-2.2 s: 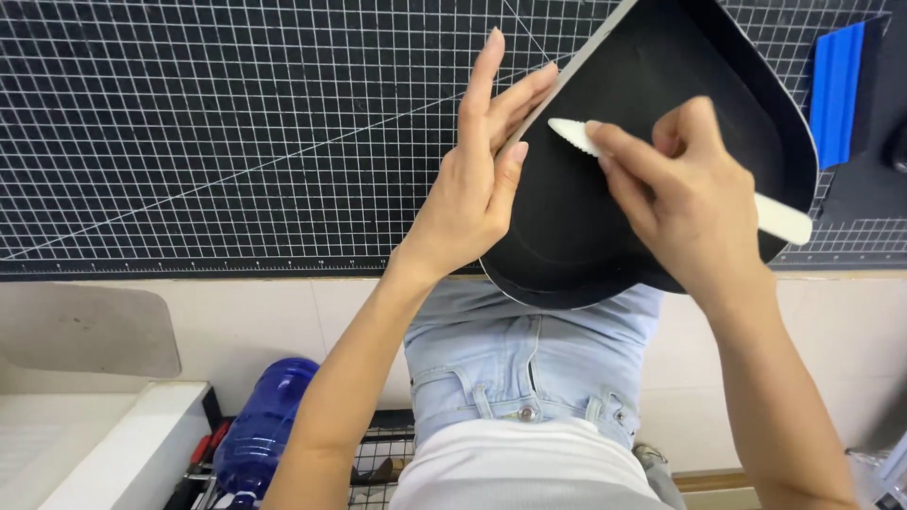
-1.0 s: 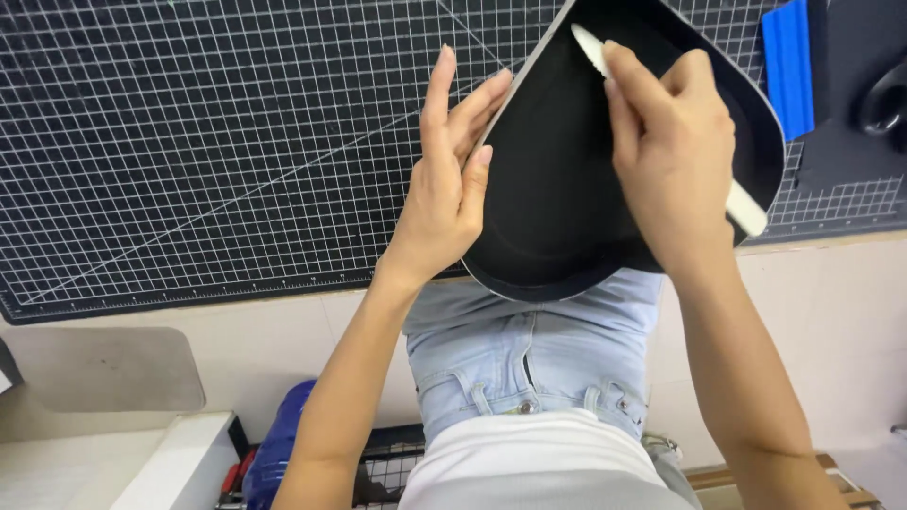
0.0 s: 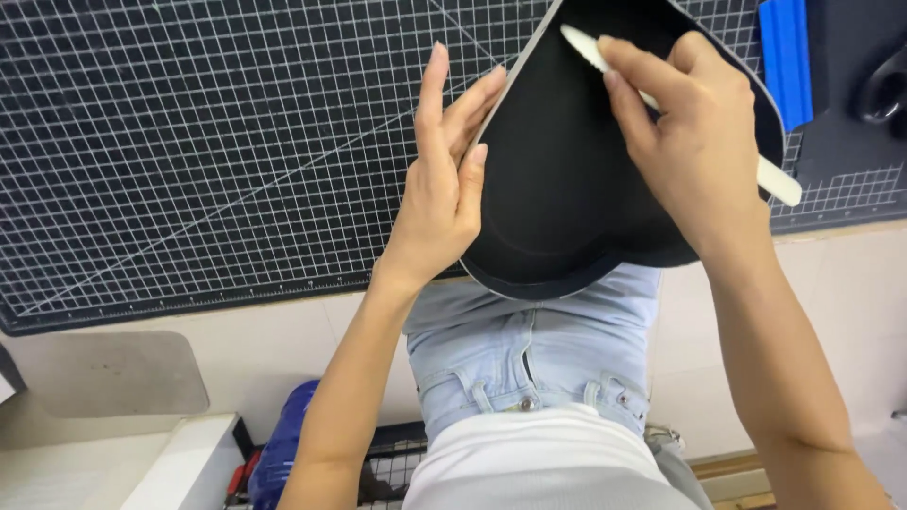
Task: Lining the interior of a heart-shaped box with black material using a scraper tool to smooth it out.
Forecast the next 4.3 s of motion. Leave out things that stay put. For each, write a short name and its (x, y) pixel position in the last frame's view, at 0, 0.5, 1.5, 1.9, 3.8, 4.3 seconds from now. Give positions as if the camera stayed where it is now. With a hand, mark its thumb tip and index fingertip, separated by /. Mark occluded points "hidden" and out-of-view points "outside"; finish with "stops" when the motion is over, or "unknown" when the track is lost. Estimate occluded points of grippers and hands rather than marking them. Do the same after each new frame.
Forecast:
black heart-shaped box: (616, 144) (623, 150) (632, 159) (628, 162) hidden (609, 141)
white bone folder scraper: (680, 112) (677, 113) (596, 226) (620, 196) (671, 191) (669, 183)
right hand: (615, 67)/(607, 36) (611, 62)/(607, 28) (525, 212)/(508, 174) (562, 236)/(508, 247) (662, 197)/(637, 153) (623, 209)/(553, 202)

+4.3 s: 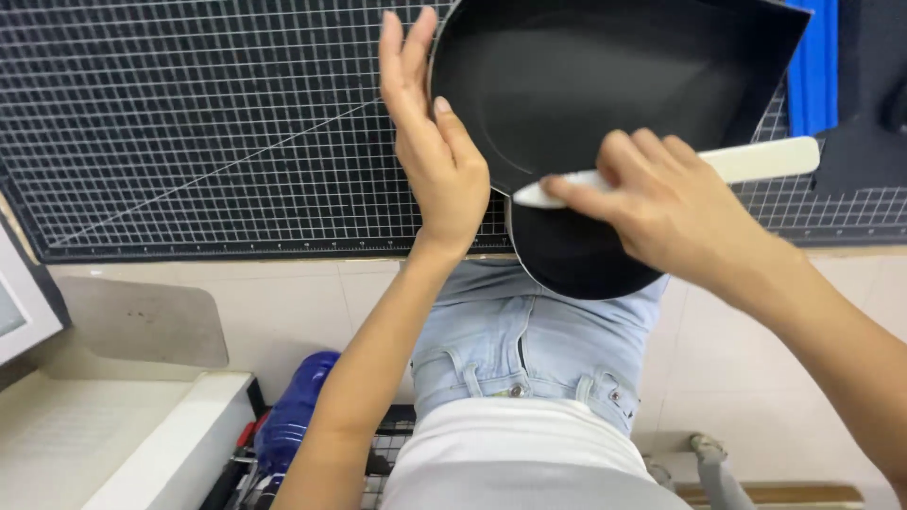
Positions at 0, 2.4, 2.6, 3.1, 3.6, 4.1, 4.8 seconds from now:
black heart-shaped box: (602, 120) hidden (647, 35) (572, 57) (609, 136) (668, 182) (653, 128)
white bone folder scraper: (669, 173) (703, 86) (746, 24) outside (858, 49) (784, 196) (623, 207)
right hand: (620, 197)/(548, 184) (657, 167)/(571, 181) (717, 138)/(638, 175) outside (862, 75)/(882, 4) (778, 212)/(796, 149) (610, 207)/(562, 158)

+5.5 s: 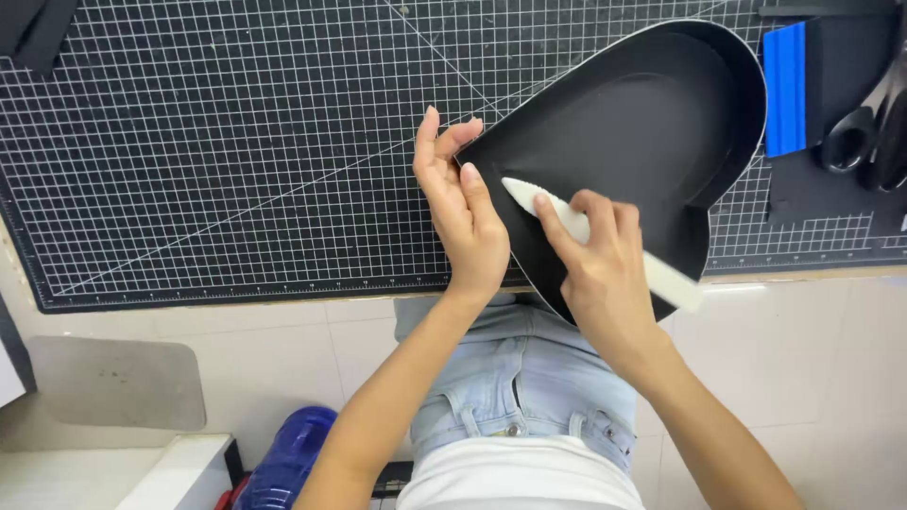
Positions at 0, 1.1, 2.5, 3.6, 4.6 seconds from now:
black heart-shaped box: (624, 167) (636, 168) (625, 168) (562, 145) (509, 109)
white bone folder scraper: (601, 241) (601, 231) (644, 121) (855, 100) (828, 97)
left hand: (463, 164)/(427, 113) (467, 166)/(439, 111) (472, 167)/(407, 117) (499, 252)/(510, 257) outside
right hand: (580, 248)/(540, 198) (576, 225)/(557, 180) (640, 157)/(653, 72) (847, 108)/outside (627, 157)/(686, 87)

